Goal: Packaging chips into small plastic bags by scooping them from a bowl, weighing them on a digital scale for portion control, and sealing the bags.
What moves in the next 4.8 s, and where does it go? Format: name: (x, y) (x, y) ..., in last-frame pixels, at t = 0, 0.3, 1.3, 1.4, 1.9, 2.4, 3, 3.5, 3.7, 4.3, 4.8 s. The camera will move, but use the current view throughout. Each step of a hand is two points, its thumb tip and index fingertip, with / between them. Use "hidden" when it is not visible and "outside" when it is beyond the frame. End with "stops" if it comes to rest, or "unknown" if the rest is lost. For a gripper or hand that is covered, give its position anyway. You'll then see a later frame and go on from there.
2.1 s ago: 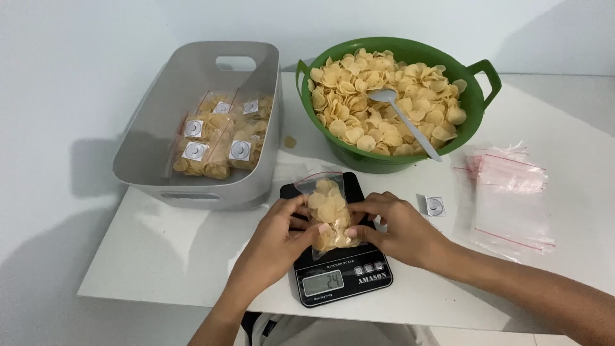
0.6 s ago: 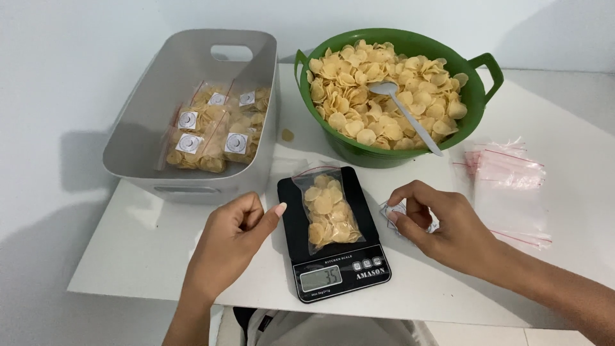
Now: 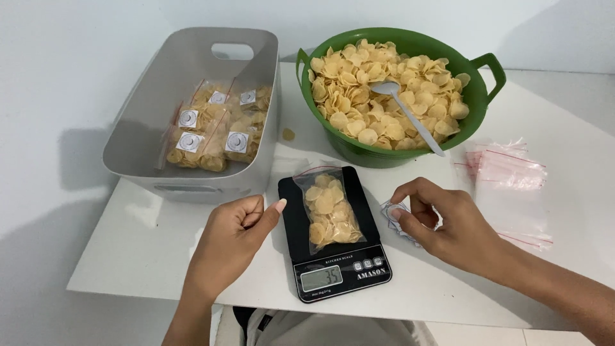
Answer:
clear zip bag of chips: (329, 209) (329, 209) (334, 210) (338, 196) (374, 99) (351, 56) (342, 63) (348, 63) (347, 63) (336, 62) (338, 73)
metal spoon: (407, 114) (407, 114) (407, 114) (407, 114) (407, 114) (407, 114) (425, 74) (425, 59) (424, 66) (413, 73) (421, 59)
left hand: (280, 204)/(238, 224) (282, 202)/(237, 223) (327, 172)/(330, 184) (335, 175)/(341, 182) (417, 137)/(331, 26) (375, 90)/(337, 36) (377, 83)/(342, 47) (395, 74)/(356, 40) (395, 75)/(356, 39) (376, 75)/(340, 47) (369, 86)/(333, 65)
right hand: (396, 214)/(395, 206) (394, 214)/(394, 206) (364, 181)/(346, 150) (378, 181)/(349, 144) (410, 76)/(400, 73) (450, 62)/(471, 65) (439, 66)/(443, 65) (449, 24)/(430, 50) (443, 45)/(423, 60) (436, 51)/(422, 65) (460, 32)/(437, 50)

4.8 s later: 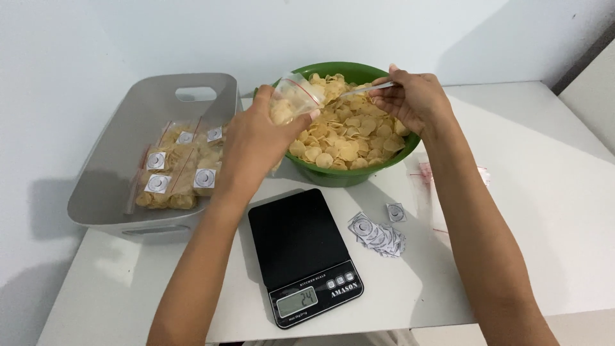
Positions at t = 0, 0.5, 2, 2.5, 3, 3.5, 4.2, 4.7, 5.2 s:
clear zip bag of chips: (286, 111) (299, 116) (276, 96) (259, 153) (273, 224) (279, 223) (279, 215) (275, 211) (276, 205)
metal spoon: (362, 90) (377, 73) (382, 109) (373, 129) stops
square white paper label: (396, 212) (396, 212) (396, 212) (396, 212) (400, 214) (369, 200) (283, 200) (273, 214) (272, 223)
left hand: (313, 121)/(283, 105) (320, 126)/(283, 99) (305, 91)/(264, 78) (291, 193)/(248, 132) (295, 253)/(261, 197) (297, 251)/(265, 198) (292, 243)/(261, 191) (291, 238)/(257, 189) (291, 235)/(252, 188)
right hand: (391, 66)/(376, 81) (413, 41)/(393, 67) (408, 85)/(404, 95) (439, 143)/(449, 137) (410, 202)/(392, 210) (375, 197)/(358, 197) (295, 181)/(285, 180) (279, 207)/(283, 188) (278, 208)/(284, 187)

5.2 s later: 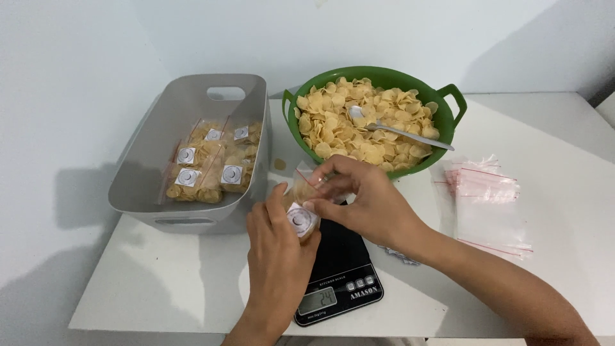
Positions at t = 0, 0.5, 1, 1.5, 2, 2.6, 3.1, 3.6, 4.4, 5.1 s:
clear zip bag of chips: (304, 204) (290, 199) (306, 193) (339, 124) (335, 133) (331, 132) (329, 134) stops
square white paper label: (300, 220) (284, 215) (307, 207) (337, 140) (339, 148) (332, 149) (331, 150) (326, 152) stops
left hand: (315, 234)/(281, 186) (314, 217)/(264, 186) (292, 200)/(295, 185) (307, 80)/(308, 93) (313, 88)/(309, 102) (316, 92)/(318, 97) (315, 93)/(319, 97) (314, 95)/(316, 99) stops
right hand: (307, 207)/(313, 186) (327, 183)/(328, 160) (331, 164)/(329, 166) (380, 87)/(381, 96) (364, 96)/(362, 102) (361, 104)/(356, 99) (362, 103)/(358, 101) (362, 108)/(357, 103) (358, 113)/(354, 104) (358, 109)/(354, 107)

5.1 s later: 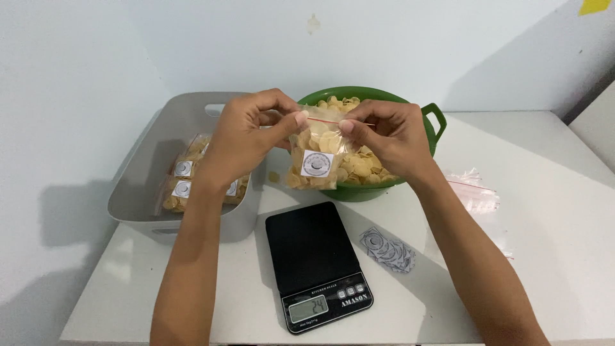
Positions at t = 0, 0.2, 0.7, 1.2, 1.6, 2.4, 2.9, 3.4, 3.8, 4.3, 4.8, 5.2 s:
clear zip bag of chips: (318, 150) (315, 157) (325, 174) (314, 184) (303, 191) (287, 179) (287, 178) (274, 160) (194, 127) (165, 189) (175, 209) (180, 212)
square white paper label: (316, 164) (314, 171) (330, 182) (315, 194) (307, 199) (285, 190) (284, 188) (271, 172) (199, 122) (169, 182) (166, 214) (163, 217)
left hand: (305, 116)/(307, 119) (306, 127)/(307, 127) (317, 137)/(318, 138) (311, 148)/(314, 157) (305, 158)/(305, 164) (268, 148)/(265, 156) (265, 146)/(263, 155) (253, 122)/(247, 137) (154, 103)/(144, 116) (134, 173)/(128, 180) (139, 209)/(137, 197) (162, 193)/(176, 172)
right hand: (344, 125)/(341, 123) (341, 132)/(339, 129) (329, 138)/(327, 138) (320, 154)/(321, 155) (315, 161)/(315, 162) (324, 164)/(324, 164) (323, 157)/(326, 158) (321, 126)/(320, 134) (365, 102)/(366, 106) (375, 93)/(375, 99) (373, 94)/(371, 101) (402, 113)/(408, 118)

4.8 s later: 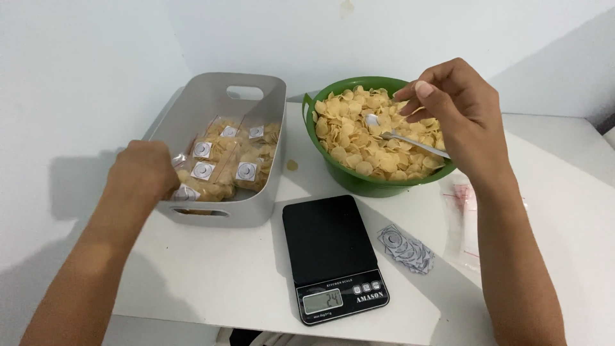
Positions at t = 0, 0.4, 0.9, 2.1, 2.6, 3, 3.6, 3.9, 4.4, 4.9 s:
metal spoon: (410, 141) (410, 141) (410, 141) (410, 141) (410, 141) (410, 141) (410, 141) (410, 141) (410, 141) (431, 144)
clear zip bag with red strip: hidden (499, 227) (496, 233) (344, 186) (361, 105) (374, 108) (379, 128) (382, 116) (389, 129) (347, 109)
left hand: (159, 187)/(157, 175) (182, 173)/(197, 152) (270, 175)/(265, 158) (355, 165)/(348, 166) (395, 136)/(362, 146) (345, 120)/(340, 116) (389, 169)/(378, 82) (373, 135)/(369, 94) (385, 134)/(380, 103) (351, 127)/(342, 89)
right hand: (420, 84)/(417, 92) (444, 108)/(449, 114) (487, 203)/(484, 188) (401, 180)/(386, 174) (366, 151)/(376, 155) (392, 126)/(396, 129) (383, 139)/(393, 126) (412, 128)/(395, 133) (366, 148)/(382, 114) (452, 161)/(445, 150)

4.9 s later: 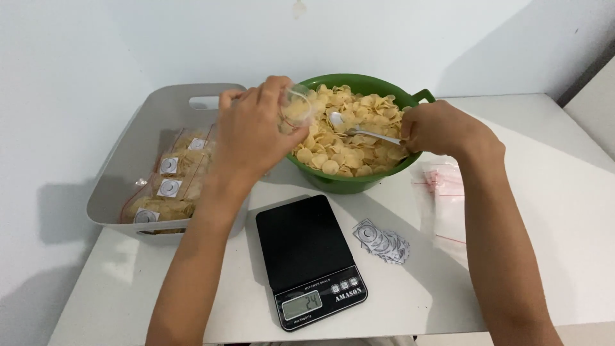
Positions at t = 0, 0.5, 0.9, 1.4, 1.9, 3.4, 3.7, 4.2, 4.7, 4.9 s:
metal spoon: (380, 136) (368, 101) (364, 113) (335, 153) (337, 158) (352, 89) (369, 56) (366, 59) (365, 71) (352, 81)
clear zip bag with red strip: (293, 111) (285, 116) (282, 122) (278, 123) (277, 122) (312, 132) (290, 127) (273, 133) stops
left hand: (307, 127)/(291, 90) (307, 141)/(288, 100) (304, 148)/(285, 120) (305, 147)/(281, 116) (300, 150)/(271, 114) (330, 143)/(294, 98) (313, 137)/(291, 122) (295, 141)/(280, 120) stops
right hand: (411, 150)/(404, 139) (387, 84)/(384, 87) (399, 78)/(387, 85) (358, 137)/(349, 140) (352, 157)/(342, 155) (388, 60)/(378, 68) (418, 27)/(401, 36) (385, 44)/(380, 48) (393, 38)/(386, 48) (373, 48)/(368, 60)

